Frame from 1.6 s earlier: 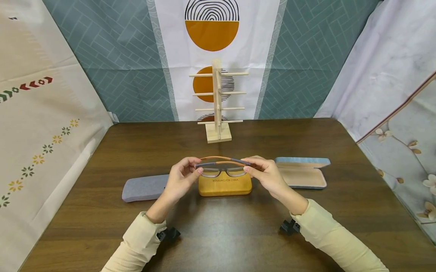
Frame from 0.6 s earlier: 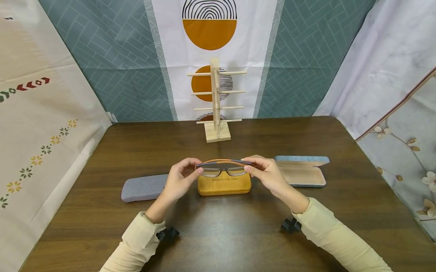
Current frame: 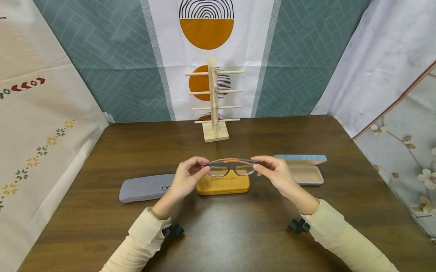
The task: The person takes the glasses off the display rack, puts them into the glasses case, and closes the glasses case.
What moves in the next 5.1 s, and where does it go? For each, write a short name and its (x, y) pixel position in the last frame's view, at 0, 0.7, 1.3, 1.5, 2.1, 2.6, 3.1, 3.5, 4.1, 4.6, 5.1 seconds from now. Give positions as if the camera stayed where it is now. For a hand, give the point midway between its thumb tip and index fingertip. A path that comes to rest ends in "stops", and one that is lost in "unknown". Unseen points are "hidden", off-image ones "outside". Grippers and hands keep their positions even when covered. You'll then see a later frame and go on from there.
gray and orange eyeglasses: (231, 167) (241, 166) (252, 166) (255, 165) (262, 165) (269, 166) (276, 168) (280, 168) (287, 168) (292, 168) (296, 170)
left hand: (208, 166) (217, 165) (228, 164) (231, 164) (239, 164) (246, 166) (253, 167) (257, 166) (265, 166) (270, 166) (274, 169)
right hand: (251, 163) (261, 162) (272, 161) (275, 161) (282, 162) (289, 163) (296, 166) (299, 166) (306, 166) (311, 165) (314, 168)

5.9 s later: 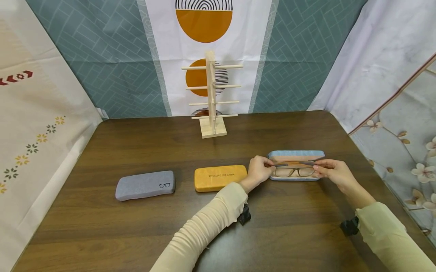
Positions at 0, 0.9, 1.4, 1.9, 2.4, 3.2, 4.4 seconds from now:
left hand: (274, 167) (274, 167) (271, 154) (274, 153) (275, 157) (275, 164) (273, 163)
right hand: (313, 165) (315, 167) (323, 154) (319, 152) (320, 156) (319, 164) (314, 161)

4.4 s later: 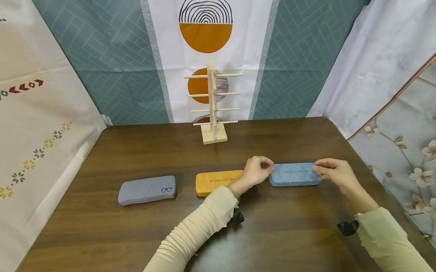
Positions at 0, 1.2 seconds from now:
right hand: (313, 165) (292, 160)

